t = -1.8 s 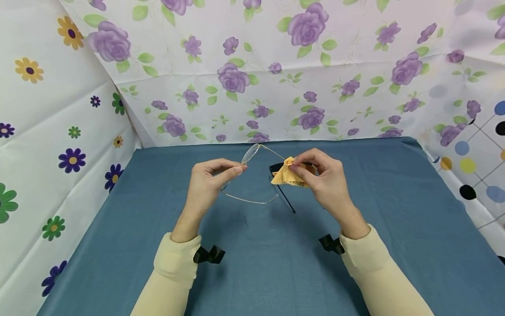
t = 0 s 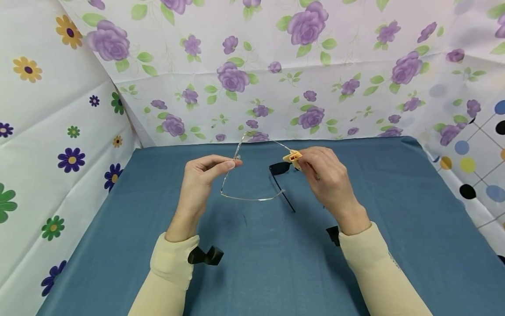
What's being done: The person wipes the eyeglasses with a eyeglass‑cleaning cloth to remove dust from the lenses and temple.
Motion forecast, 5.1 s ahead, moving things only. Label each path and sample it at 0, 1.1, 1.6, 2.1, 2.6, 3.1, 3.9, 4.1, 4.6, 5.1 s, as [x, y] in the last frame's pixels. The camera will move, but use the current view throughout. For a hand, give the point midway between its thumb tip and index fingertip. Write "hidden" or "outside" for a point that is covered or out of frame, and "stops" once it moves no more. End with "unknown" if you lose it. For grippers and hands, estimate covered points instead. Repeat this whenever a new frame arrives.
thin metal-framed eyeglasses: [235, 162] [256, 177] [262, 181] [269, 187] [269, 189] [265, 183] [251, 165] [248, 163] [248, 163] [252, 164]
yellow cleaning cloth: [294, 159] [301, 173] [298, 179] [297, 186] [298, 189] [297, 169] [299, 163] [294, 165] [289, 175] [258, 198]
left hand: [234, 162] [255, 179] [260, 184] [265, 192] [266, 193] [263, 186] [250, 167] [247, 165] [247, 164] [251, 165]
right hand: [295, 163] [300, 158] [295, 161] [291, 168] [292, 170] [295, 160] [299, 158] [292, 163] [286, 167] [254, 194]

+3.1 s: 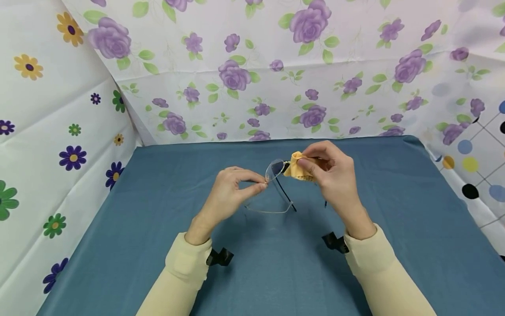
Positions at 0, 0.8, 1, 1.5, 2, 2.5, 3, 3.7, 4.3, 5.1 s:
thin metal-framed eyeglasses: [267, 182] [252, 164] [250, 162] [249, 161] [254, 162] [248, 161] [244, 164] [235, 163] stops
yellow cleaning cloth: [299, 168] [301, 162] [295, 163] [290, 173] [260, 196] [249, 197] [255, 200] [271, 191] [286, 195] [286, 193]
left hand: [264, 185] [252, 165] [248, 164] [249, 162] [253, 164] [247, 162] [244, 164] [235, 161] stops
right hand: [297, 159] [301, 157] [294, 162] [288, 166] [255, 192] [249, 200] [255, 201] [271, 192] [282, 191] [280, 194]

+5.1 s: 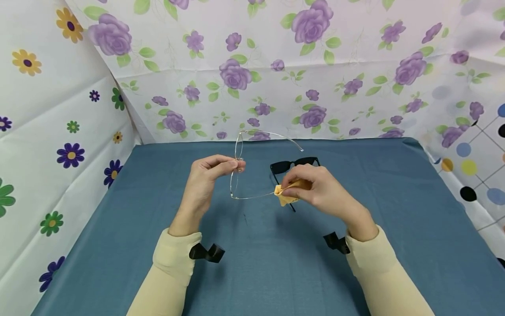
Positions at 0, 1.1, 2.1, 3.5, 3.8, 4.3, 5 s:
thin metal-framed eyeglasses: [237, 162] [246, 162] [244, 162] [259, 172] [269, 178] [272, 184] [269, 185]
yellow cleaning cloth: [286, 193] [253, 197] [302, 168] [295, 170] [291, 171] stops
left hand: [237, 162] [247, 160] [245, 162] [256, 170] [266, 178] [268, 185] [267, 187]
right hand: [280, 194] [252, 198] [299, 155] [289, 160] [288, 161] [281, 161] [281, 163]

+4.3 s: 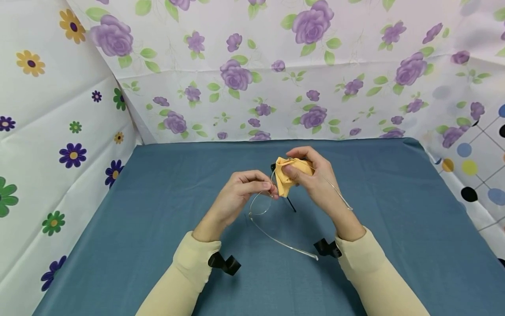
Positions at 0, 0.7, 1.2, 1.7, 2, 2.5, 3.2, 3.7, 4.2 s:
yellow cleaning cloth: [290, 174] [290, 174] [283, 182] [287, 182] [289, 179] [287, 179] [285, 182] [292, 173] [284, 180]
right hand: [282, 162] [281, 163] [276, 171] [281, 174] [283, 170] [279, 169] [279, 178] [286, 168] [276, 173]

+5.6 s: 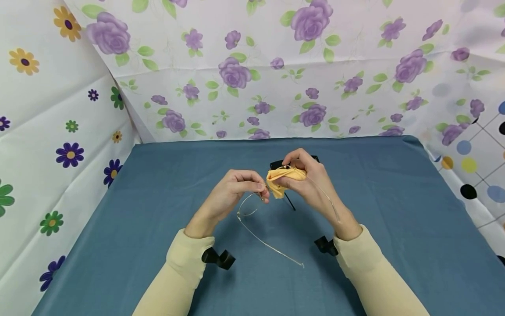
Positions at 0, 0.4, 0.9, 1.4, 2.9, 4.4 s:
thin metal-framed eyeglasses: [264, 186] [265, 185] [264, 184] [262, 183] [259, 170] [260, 171]
yellow cleaning cloth: [283, 179] [282, 180] [288, 175] [289, 174] [264, 192] [269, 194]
left hand: [262, 188] [262, 187] [260, 187] [259, 186] [255, 169] [256, 171]
right hand: [276, 173] [275, 174] [284, 170] [285, 170] [258, 186] [263, 187]

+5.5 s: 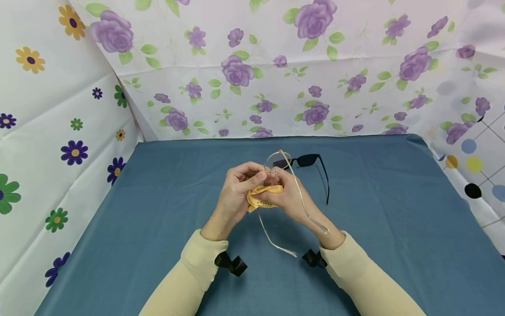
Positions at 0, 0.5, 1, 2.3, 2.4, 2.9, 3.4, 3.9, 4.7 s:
thin metal-framed eyeglasses: [267, 172] [265, 172] [265, 172] [247, 161] [246, 160] [239, 160] [233, 164] [228, 163] [229, 162]
yellow cleaning cloth: [262, 197] [269, 190] [272, 188] [308, 168] [311, 167] [316, 163] [326, 158] [332, 155] [333, 155]
left hand: [263, 171] [260, 171] [261, 171] [245, 160] [244, 158] [238, 158] [233, 165] [228, 162] [229, 162]
right hand: [255, 188] [265, 183] [268, 182] [303, 163] [305, 162] [311, 157] [321, 152] [330, 149] [331, 148]

